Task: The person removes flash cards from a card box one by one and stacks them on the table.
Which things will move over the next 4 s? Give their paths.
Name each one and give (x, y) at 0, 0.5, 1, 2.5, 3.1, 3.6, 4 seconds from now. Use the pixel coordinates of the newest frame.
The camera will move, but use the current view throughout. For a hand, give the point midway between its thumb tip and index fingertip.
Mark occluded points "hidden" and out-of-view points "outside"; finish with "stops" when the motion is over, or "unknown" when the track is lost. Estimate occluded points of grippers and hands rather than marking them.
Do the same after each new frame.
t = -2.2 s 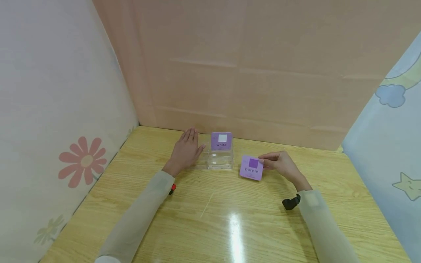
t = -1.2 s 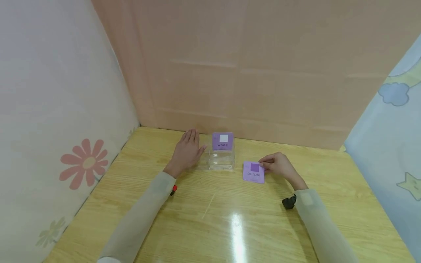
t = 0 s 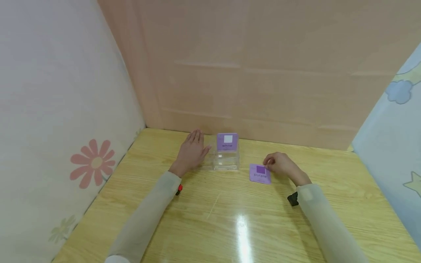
right hand: (270, 167) (269, 166) (268, 163) (250, 141) (243, 139) (239, 139) (235, 139)

